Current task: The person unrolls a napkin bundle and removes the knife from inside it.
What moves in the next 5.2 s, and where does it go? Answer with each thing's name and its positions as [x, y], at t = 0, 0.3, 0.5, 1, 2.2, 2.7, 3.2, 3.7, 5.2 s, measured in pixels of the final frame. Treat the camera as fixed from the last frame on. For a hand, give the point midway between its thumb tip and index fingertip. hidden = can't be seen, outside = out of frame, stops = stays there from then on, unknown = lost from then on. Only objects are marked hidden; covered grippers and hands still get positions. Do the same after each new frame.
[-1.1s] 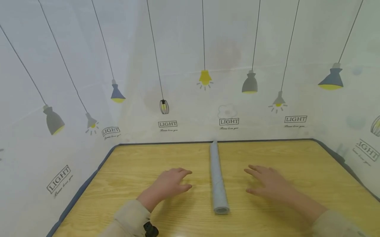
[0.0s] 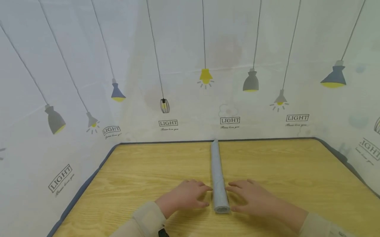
gray cloth napkin: [218, 178] [219, 178] [220, 178] [223, 178] [229, 178] [232, 174] [228, 176] [228, 183] [220, 184]
left hand: [209, 193] [212, 191] [213, 191] [216, 188] [229, 188] [237, 192] [238, 197] [231, 198] [221, 199]
right hand: [226, 193] [227, 195] [227, 196] [231, 197] [238, 197] [248, 200] [256, 201] [259, 198] [237, 196]

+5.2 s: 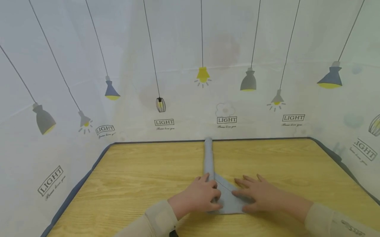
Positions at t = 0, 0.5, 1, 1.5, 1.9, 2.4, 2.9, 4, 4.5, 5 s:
gray cloth napkin: [217, 184] [216, 185] [214, 184] [211, 185] [208, 184] [206, 184] [205, 185] [201, 183] [198, 182] [196, 183]
left hand: [218, 200] [210, 199] [206, 197] [201, 198] [198, 195] [195, 197] [191, 198] [184, 194] [178, 193] [175, 191]

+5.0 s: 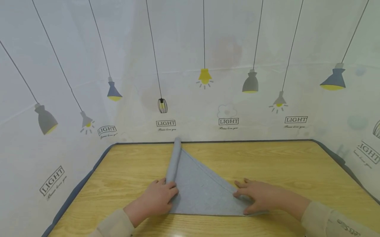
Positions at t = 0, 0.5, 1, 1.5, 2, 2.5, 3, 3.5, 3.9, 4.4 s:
iridescent table knife: hidden hidden hidden hidden hidden hidden hidden [172, 158] [169, 157] [163, 158]
left hand: [176, 193] [174, 193] [174, 194] [169, 194] [169, 195] [168, 193] [164, 191] [164, 194] [161, 193] [159, 192]
right hand: [236, 201] [239, 200] [243, 202] [247, 203] unknown

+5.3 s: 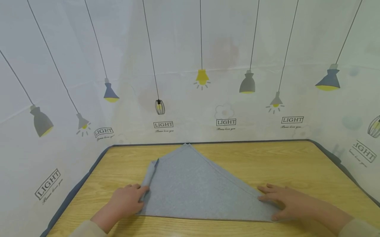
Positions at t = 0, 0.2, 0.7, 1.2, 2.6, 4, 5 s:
iridescent table knife: [157, 163] [154, 163] [152, 165] [149, 167] [143, 169] [144, 173] [139, 179]
left hand: [148, 192] [146, 192] [146, 192] [141, 191] [136, 191] [140, 194] [139, 195]
right hand: [260, 204] [260, 204] [260, 204] [260, 204] [260, 204] [274, 204] [283, 204]

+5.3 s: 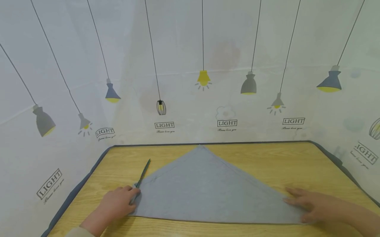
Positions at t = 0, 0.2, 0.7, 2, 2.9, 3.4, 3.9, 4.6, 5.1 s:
iridescent table knife: [140, 180] [139, 181] [138, 181] [135, 183] [131, 184] [130, 184] [128, 184] [124, 186] [124, 186]
left hand: [139, 195] [140, 195] [141, 196] [134, 197] [133, 192] [129, 193] [125, 194] [125, 190] [128, 186]

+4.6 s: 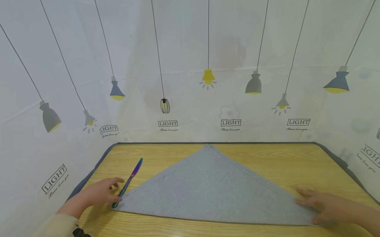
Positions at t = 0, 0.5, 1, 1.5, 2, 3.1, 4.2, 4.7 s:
iridescent table knife: [127, 184] [127, 184] [127, 183] [130, 182] [130, 182] [133, 180] [137, 171] [141, 166]
left hand: [128, 188] [131, 184] [133, 181] [136, 178] [137, 179] [139, 177] [144, 166] [148, 162]

